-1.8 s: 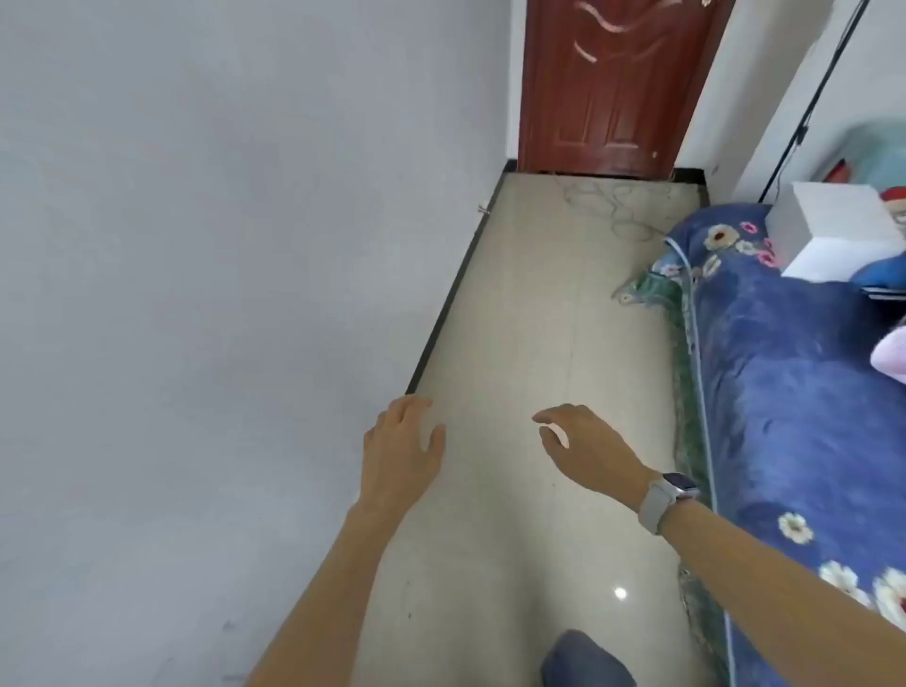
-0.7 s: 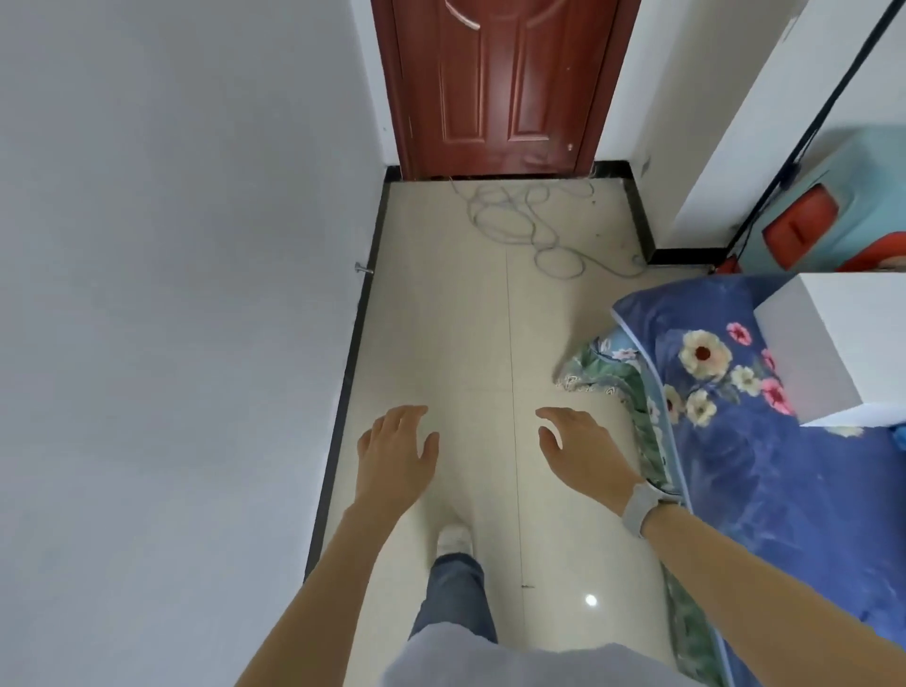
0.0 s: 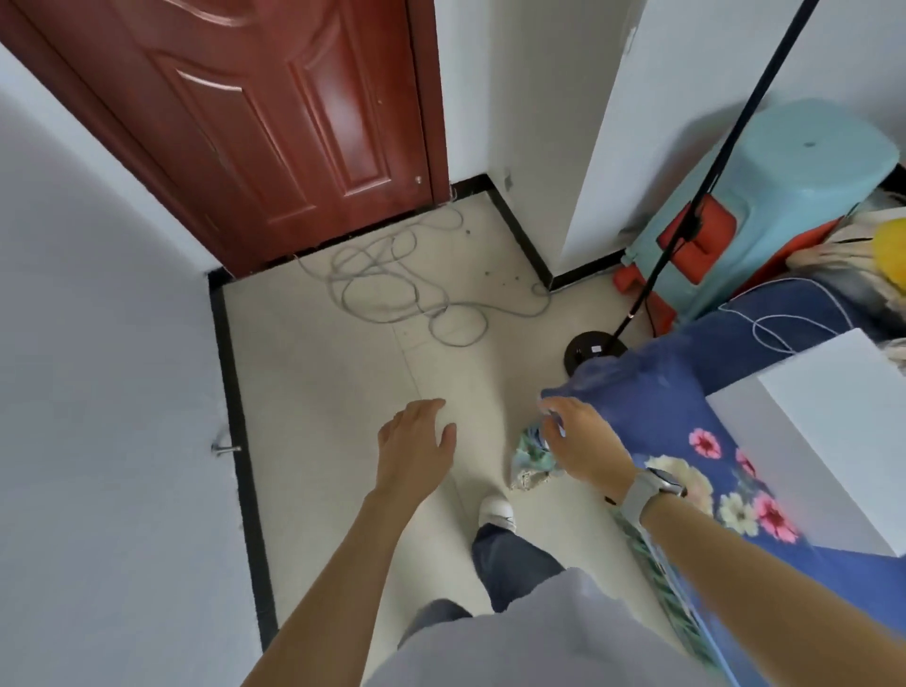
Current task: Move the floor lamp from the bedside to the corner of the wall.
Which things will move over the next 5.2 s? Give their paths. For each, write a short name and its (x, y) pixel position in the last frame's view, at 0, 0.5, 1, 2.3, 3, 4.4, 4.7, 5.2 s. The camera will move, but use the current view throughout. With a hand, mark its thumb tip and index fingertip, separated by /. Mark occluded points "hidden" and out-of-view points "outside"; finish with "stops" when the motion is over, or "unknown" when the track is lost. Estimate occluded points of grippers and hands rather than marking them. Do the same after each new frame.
black floor lamp: (697, 210) (697, 210) (697, 210) (690, 201) (647, 201) outside outside hidden
black power cord with switch and plug: (650, 314) (650, 314) (650, 314) (664, 256) (612, 272) outside outside outside
left hand: (450, 419)/(441, 395) (539, 234)/(541, 224) (653, 203)/(662, 193) (702, 194)/(696, 209) (660, 192)/(650, 208) outside outside unknown
right hand: (552, 417)/(550, 416) (613, 269)/(609, 268) (666, 261)/(679, 260) (658, 245)/(662, 243) (604, 250)/(600, 258) outside/(648, 675) outside unknown

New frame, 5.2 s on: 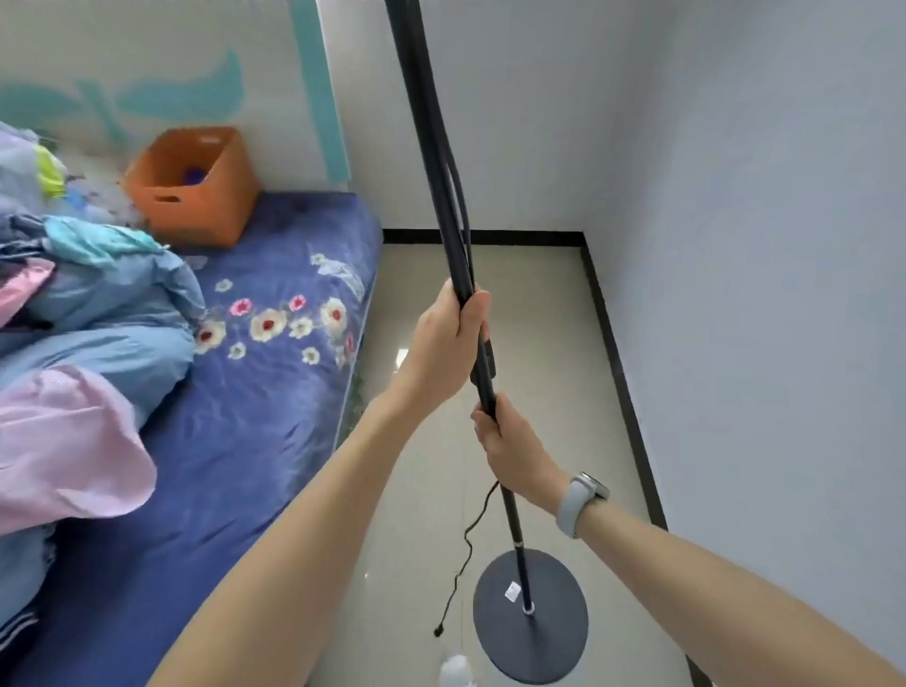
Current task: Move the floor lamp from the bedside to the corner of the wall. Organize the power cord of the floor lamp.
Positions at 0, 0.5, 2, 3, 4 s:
black floor lamp: (471, 312) (532, 142) (580, 46) (584, 136) (587, 115)
black power cord with switch and plug: (490, 365) (539, 178) (562, 101) (555, 168) (585, 129)
left hand: (477, 287)/(481, 314) (543, 111)/(541, 130) (585, 34)/(585, 39) (585, 125)/(582, 130) (587, 109)/(590, 107)
right hand: (476, 411)/(474, 423) (519, 224)/(516, 228) (566, 96)/(563, 94) (569, 170)/(566, 172) (586, 130)/(589, 119)

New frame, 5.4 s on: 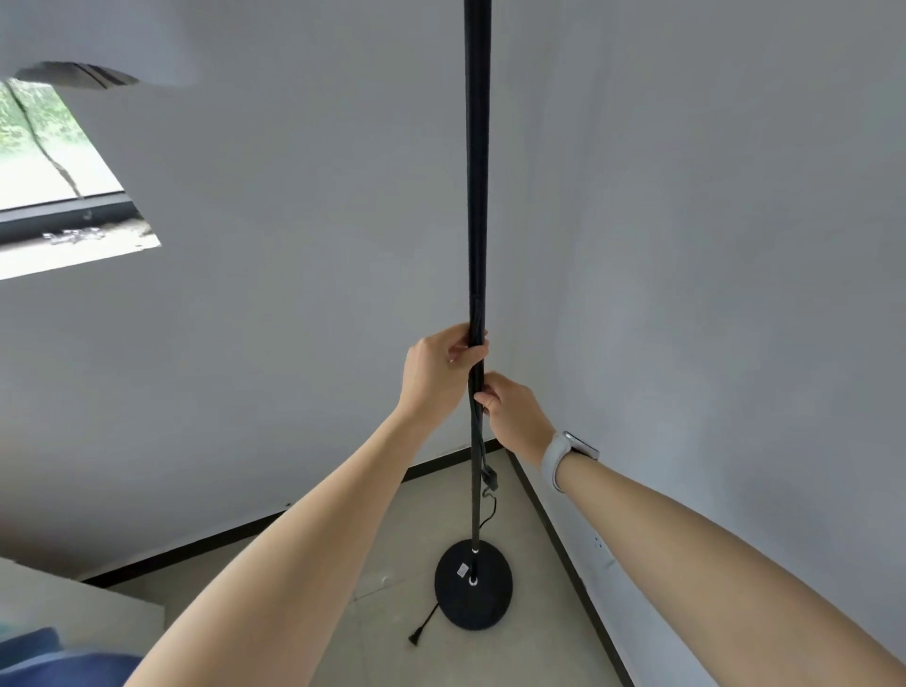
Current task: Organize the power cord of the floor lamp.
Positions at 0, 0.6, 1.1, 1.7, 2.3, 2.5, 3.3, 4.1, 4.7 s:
black floor lamp: (477, 340) (476, 376) (462, 400) (456, 389) (455, 388) (456, 392) (459, 459) stops
black power cord with switch and plug: (490, 475) (499, 486) (525, 502) (545, 436) (614, 443) (620, 481) (653, 656) outside outside
left hand: (480, 347)/(487, 337) (475, 379)/(473, 384) (468, 407)/(455, 400) (456, 399)/(471, 398) (463, 392)/(473, 402) (464, 401)/(457, 399) (495, 500)/(515, 522) outside outside
right hand: (480, 390)/(473, 398) (474, 431)/(481, 448) (539, 488)/(530, 509) (573, 378)/(558, 392) (601, 340)/(583, 343) (611, 383)/(591, 381) (615, 632)/(627, 649) outside outside

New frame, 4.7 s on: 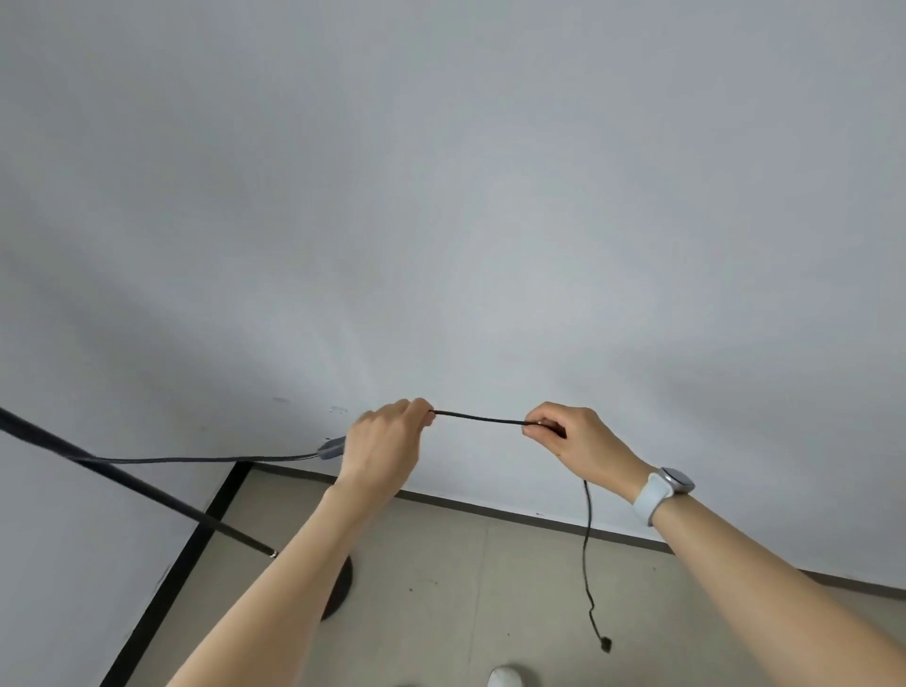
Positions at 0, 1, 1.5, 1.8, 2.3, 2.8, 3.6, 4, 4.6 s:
black floor lamp: (113, 475) (113, 475) (47, 441) (60, 448) (57, 452) (47, 442) (202, 511) stops
black power cord with switch and plug: (460, 415) (347, 434) (273, 354) (278, 373) (260, 383) (249, 377) (290, 397) (270, 402) (259, 422)
left hand: (408, 409)/(417, 410) (264, 437)/(261, 446) (82, 484)/(104, 445) (54, 476)/(74, 452) (38, 467)/(39, 467) (37, 446)/(37, 456) (208, 423)/(225, 407) (247, 425)/(247, 396) (230, 409)/(241, 410)
right hand: (528, 430)/(530, 438) (411, 435)/(406, 423) (278, 364)/(278, 370) (265, 380)/(277, 383) (249, 390)/(258, 390) (247, 385)/(238, 374) (281, 403)/(282, 388) (312, 399)/(310, 404) (304, 431)/(302, 435)

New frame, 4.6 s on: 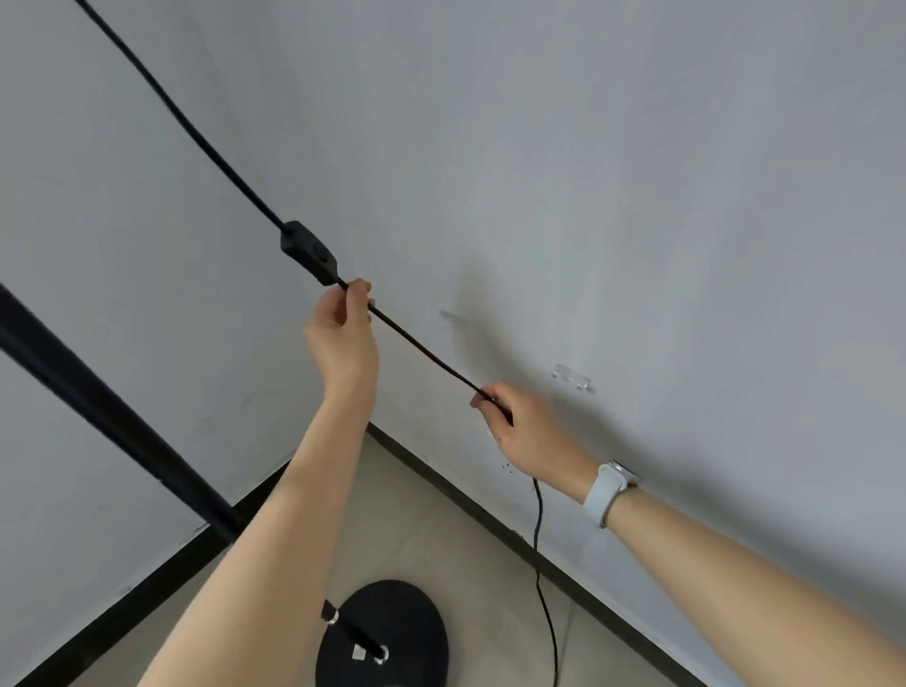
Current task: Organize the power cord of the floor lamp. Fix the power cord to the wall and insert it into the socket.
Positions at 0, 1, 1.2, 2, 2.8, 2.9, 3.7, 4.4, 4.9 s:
black power cord with switch and plug: (403, 334) (407, 317) (421, 323) (460, 332) (470, 353) (484, 353) (541, 352) (569, 369) (580, 369)
left hand: (359, 280)/(379, 290) (440, 316)/(443, 325) (443, 319)/(437, 327) (438, 320)/(430, 319) (460, 360)/(447, 343) (506, 384)/(505, 361) (530, 404)/(517, 381) (596, 443)/(577, 451) (599, 446)/(578, 451)
right hand: (479, 395)/(470, 401) (501, 349)/(500, 351) (496, 354)/(497, 357) (610, 393)/(600, 401) (599, 375)/(595, 381) (595, 387)/(598, 394) (603, 513)/(591, 523) (614, 495)/(608, 517) (579, 526)/(573, 540)

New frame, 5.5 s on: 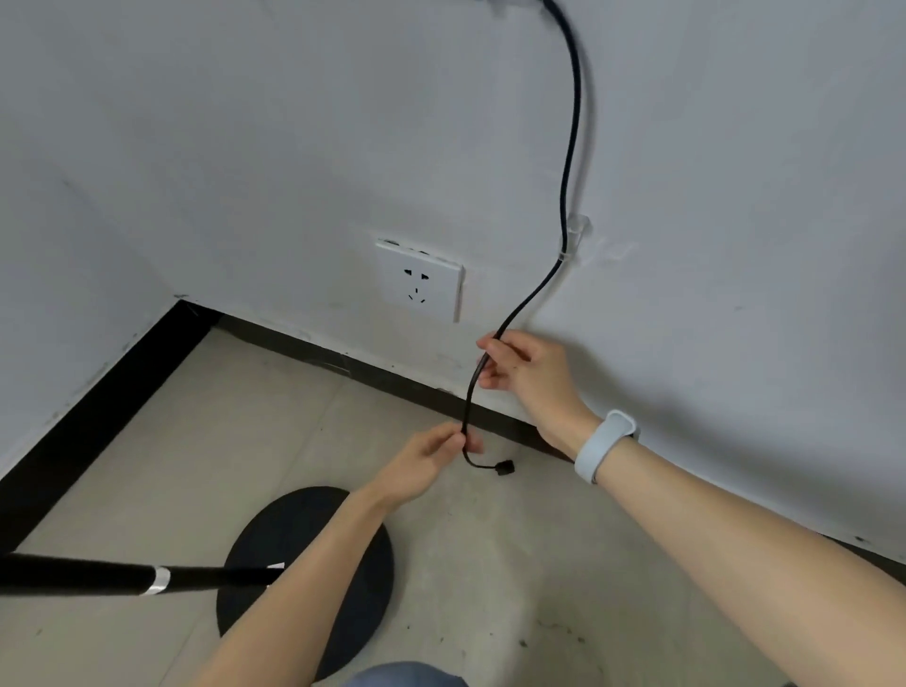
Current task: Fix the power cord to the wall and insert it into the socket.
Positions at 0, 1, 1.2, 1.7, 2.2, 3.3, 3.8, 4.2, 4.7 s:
black power cord with switch and plug: (563, 248) (583, 266) (593, 269) (606, 273) (604, 279) (590, 300) stops
left hand: (465, 438)/(480, 443) (400, 392)/(406, 383) (412, 377)/(416, 376) (421, 361)/(423, 366) (390, 369)/(385, 366) (414, 379)/(421, 378) (415, 359)/(417, 359) (414, 349)/(404, 357) (398, 346)/(400, 344)
right hand: (484, 342)/(474, 346) (465, 378)/(463, 379) (470, 373)/(467, 370) (462, 364)/(460, 364) (475, 373)/(467, 374) (535, 407)/(531, 406) (526, 391)/(515, 391) (519, 385)/(510, 384) (503, 385)/(493, 376)

